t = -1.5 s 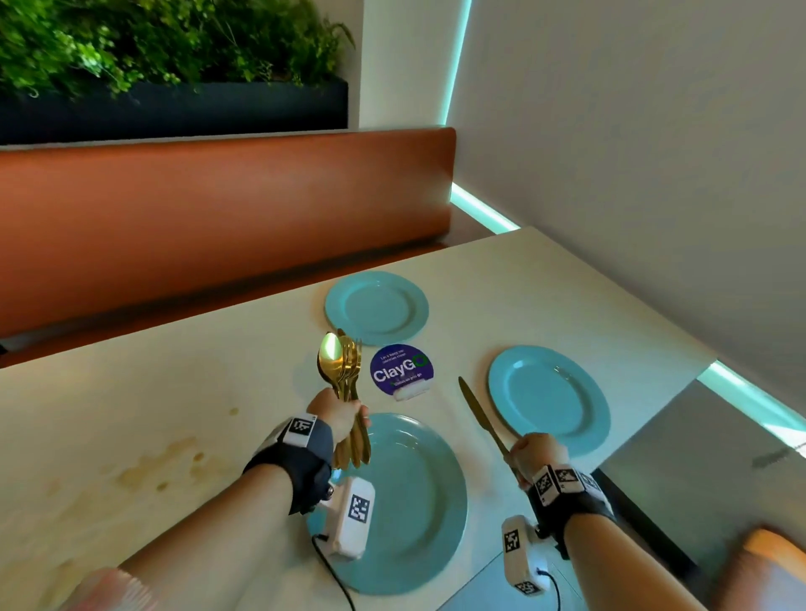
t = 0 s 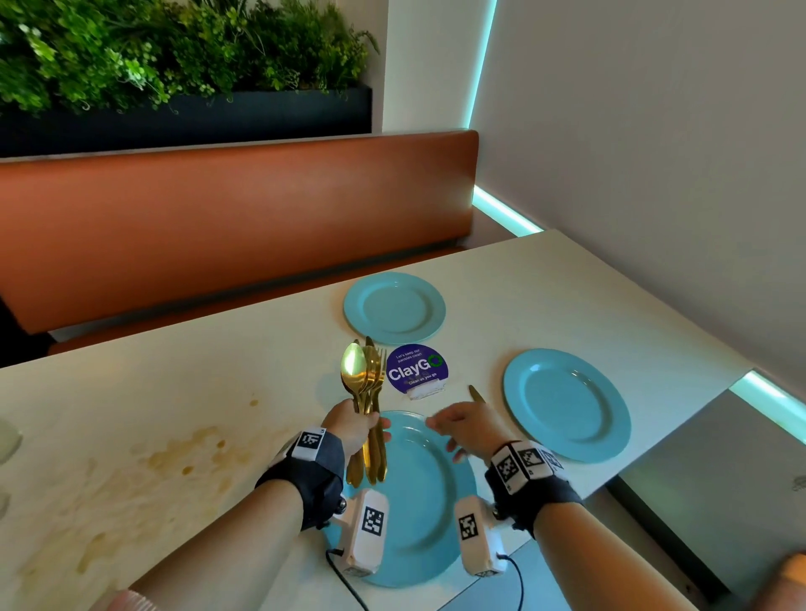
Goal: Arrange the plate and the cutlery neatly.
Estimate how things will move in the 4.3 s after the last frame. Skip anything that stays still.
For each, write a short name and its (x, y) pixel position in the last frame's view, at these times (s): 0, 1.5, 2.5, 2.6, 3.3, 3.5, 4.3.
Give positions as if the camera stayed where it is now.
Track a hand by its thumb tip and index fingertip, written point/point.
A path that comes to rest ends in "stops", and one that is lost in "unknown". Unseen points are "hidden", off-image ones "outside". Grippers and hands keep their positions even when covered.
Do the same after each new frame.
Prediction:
bunch of gold cutlery: (365, 406) (155, 529) (149, 537) (147, 530) (215, 401) (228, 368) (266, 344)
gold knife: hidden (314, 524) (300, 531) (285, 509) stops
gold knife: hidden hidden hidden hidden hidden (143, 341) (216, 290)
left hand: (374, 411)/(378, 410) (167, 534)/(170, 529) (162, 535)/(168, 535) (161, 527)/(165, 529) (222, 399)/(223, 406) (244, 365)/(244, 370) (280, 347)/(285, 350)
right hand: (427, 422)/(433, 425) (304, 579)/(316, 574) (273, 555)/(282, 547) (251, 540)/(249, 545) (235, 423)/(224, 407) (256, 400)/(242, 386) (282, 345)/(277, 348)

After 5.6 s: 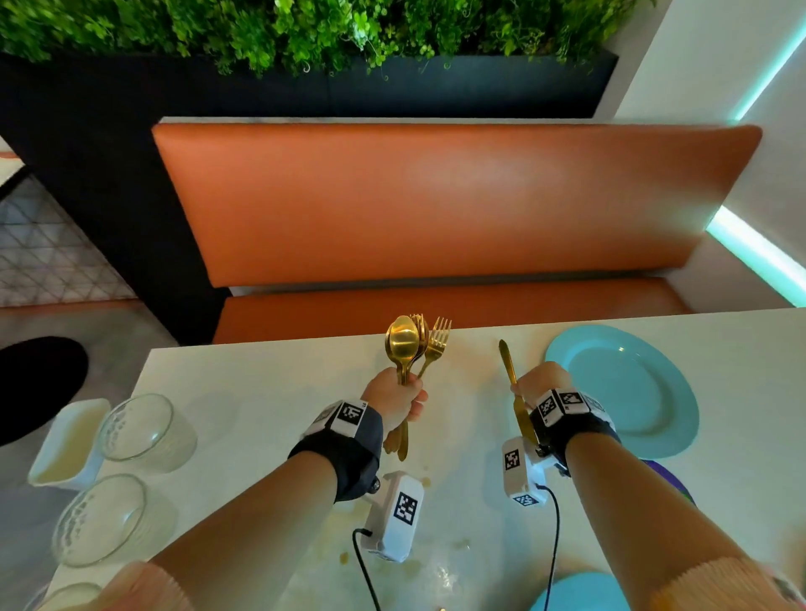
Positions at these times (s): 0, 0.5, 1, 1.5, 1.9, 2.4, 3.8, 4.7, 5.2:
bunch of gold cutlery: (405, 378) (403, 379) (411, 382) (422, 380) (402, 365) (395, 368) outside (654, 588) (638, 581)
gold fork: (423, 369) (420, 371) (432, 377) (459, 408) (540, 374) (524, 365) (531, 377) stops
left hand: (416, 376)/(420, 382) (418, 381)/(420, 385) (419, 379)/(426, 382) (433, 379)/(435, 382) (411, 365)/(415, 365) (406, 370)/(410, 370) outside (646, 588)/(675, 604) (640, 589)/(649, 581)
right hand: (514, 391)/(522, 392) (510, 373)/(526, 378) (452, 365)/(444, 362) (469, 396)/(459, 401) (533, 377)/(545, 382) (532, 373)/(539, 374) outside outside outside

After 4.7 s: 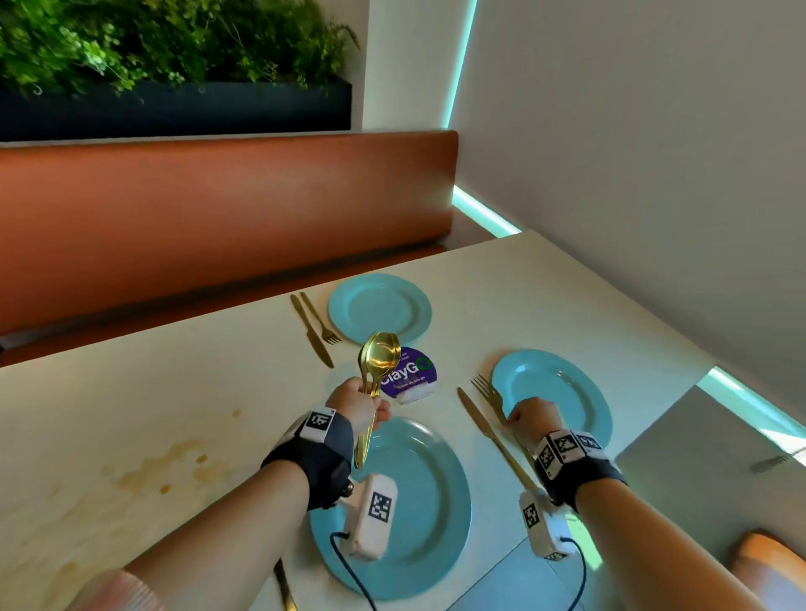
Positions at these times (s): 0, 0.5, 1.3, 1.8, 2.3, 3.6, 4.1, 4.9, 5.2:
bunch of gold cutlery: (371, 393) (380, 405) (369, 409) (308, 454) (306, 454) (459, 340) (446, 334) (412, 328) (373, 300)
gold fork: hidden hidden hidden hidden hidden hidden (440, 332) (409, 326) (370, 299)
gold spoon: hidden hidden hidden hidden (392, 441) (586, 391) (587, 386) (588, 376) (588, 376)
gold spoon: hidden hidden hidden hidden hidden hidden (447, 341) (427, 346) (450, 309)
gold spoon: hidden hidden hidden hidden hidden hidden hidden (416, 326) (376, 300)
left hand: (371, 397)/(380, 394) (381, 408)/(386, 402) (373, 411)/(379, 408) (313, 460)/(324, 454) (313, 454)/(323, 450) (459, 345)/(468, 337) (450, 338)/(457, 334) (418, 326)/(417, 335) (376, 298)/(377, 302)
right hand: (516, 406)/(511, 418) (509, 423)/(514, 434) (446, 411)/(451, 413) (324, 450)/(318, 470) (373, 449)/(370, 468) (597, 374)/(596, 381) (541, 330)/(536, 328) (431, 330)/(423, 334) (456, 304)/(455, 307)

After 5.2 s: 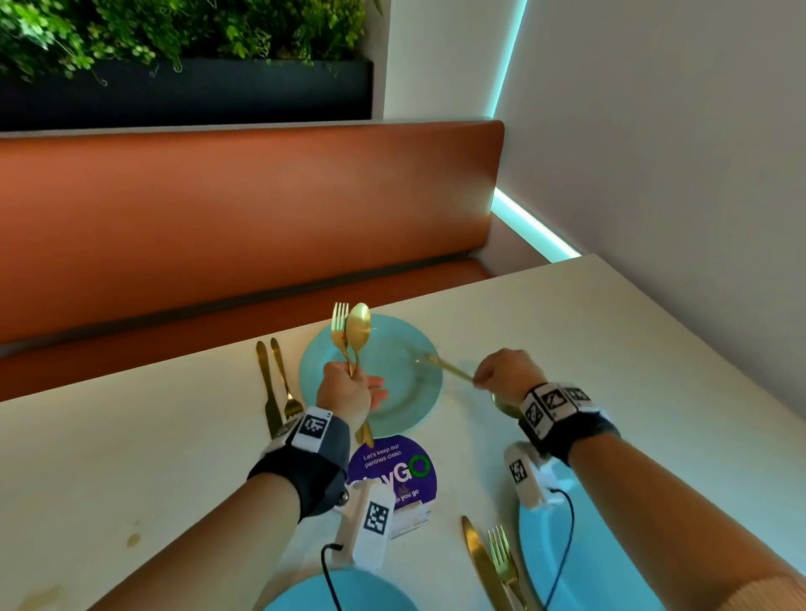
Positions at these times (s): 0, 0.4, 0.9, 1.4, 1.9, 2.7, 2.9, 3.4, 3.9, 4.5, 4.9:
bunch of gold cutlery: (355, 370) (322, 372) (306, 377) (309, 385) (263, 507) hidden hidden hidden hidden hidden hidden
gold fork: (350, 368) (316, 370) (300, 374) (301, 380) (234, 517) outside outside outside outside outside outside
gold spoon: (470, 379) (449, 355) (437, 334) stops
gold spoon: (359, 369) (324, 371) (308, 374) (312, 382) (265, 519) outside outside outside outside outside outside
left hand: (358, 369)/(362, 371) (326, 365)/(337, 369) (309, 369)/(318, 369) (304, 388)/(319, 379) (263, 521)/(280, 524) outside outside outside outside outside outside
right hand: (477, 381)/(476, 381) (451, 366)/(459, 366) (441, 346)/(450, 348) (412, 314)/(430, 332) (277, 529)/(273, 537) outside outside outside outside outside outside

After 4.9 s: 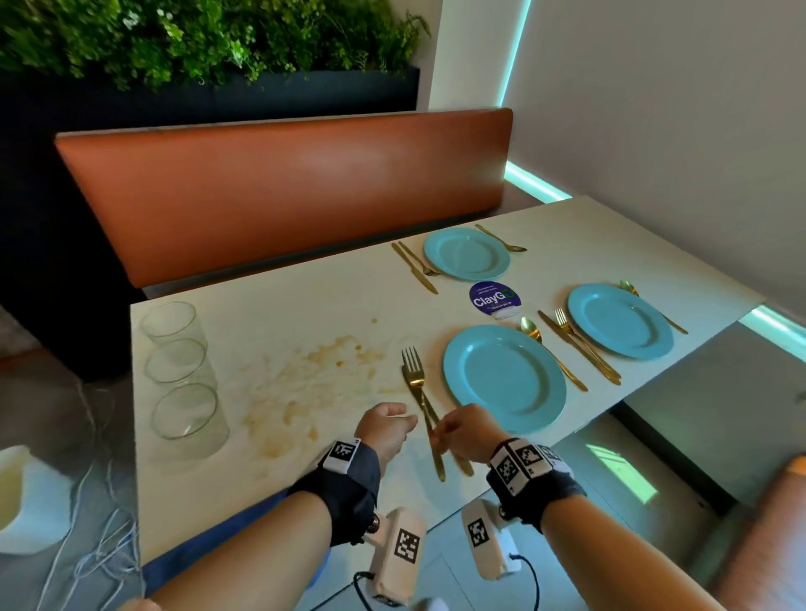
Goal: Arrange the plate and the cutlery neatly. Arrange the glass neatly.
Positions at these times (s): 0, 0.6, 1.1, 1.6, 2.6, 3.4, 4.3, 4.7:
gold fork: (426, 413) (456, 413) (451, 411) stops
clear drinking glass: (191, 421) (191, 421) (191, 421) (191, 421) (191, 421) (372, 327) (573, 257) (569, 260)
clear drinking glass: (181, 369) (181, 369) (181, 369) (181, 369) (181, 369) (283, 337) (481, 257) (487, 263)
left hand: (413, 411)/(410, 405) (373, 415)/(376, 411) (374, 414)/(379, 408) (355, 399)/(358, 395) (167, 405)/(136, 395) (302, 356)/(274, 335) (498, 271)/(474, 255) (504, 279)/(481, 265)
right hand: (438, 439)/(431, 441) (473, 423)/(478, 427) (478, 411)/(476, 417) (435, 399)/(441, 394) (203, 438)/(231, 384) (353, 344)/(383, 314) (561, 263)/(587, 257) (555, 267)/(582, 264)

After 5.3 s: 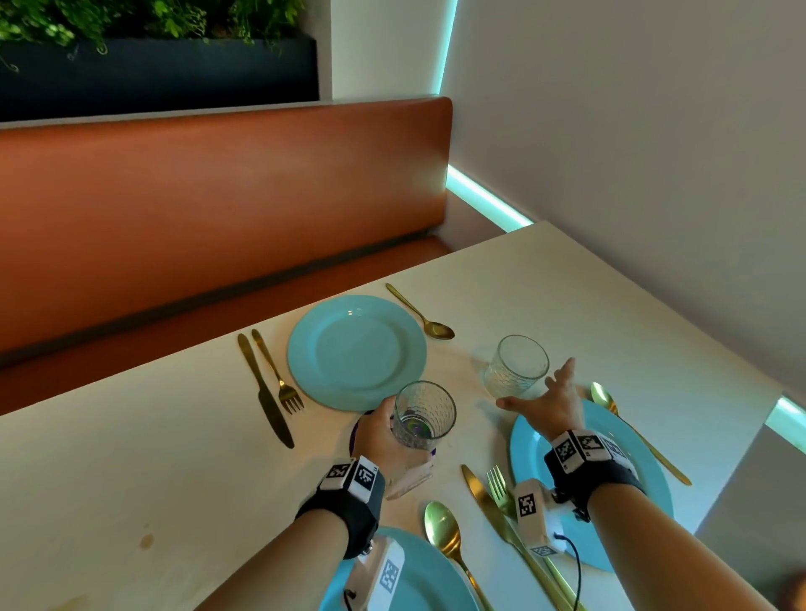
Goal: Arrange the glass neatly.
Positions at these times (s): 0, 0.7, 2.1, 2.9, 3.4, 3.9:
clear drinking glass: hidden hidden outside (254, 513) (296, 486) (297, 489)
left hand: (436, 451)/(407, 399) (267, 504)/(258, 471) outside (152, 578)/(138, 508) (164, 527)/(171, 501) (179, 535)/(183, 510)
right hand: (497, 401)/(571, 361) (448, 435)/(491, 386) outside (217, 561)/(288, 486) (264, 533)/(326, 471) (259, 555)/(334, 468)

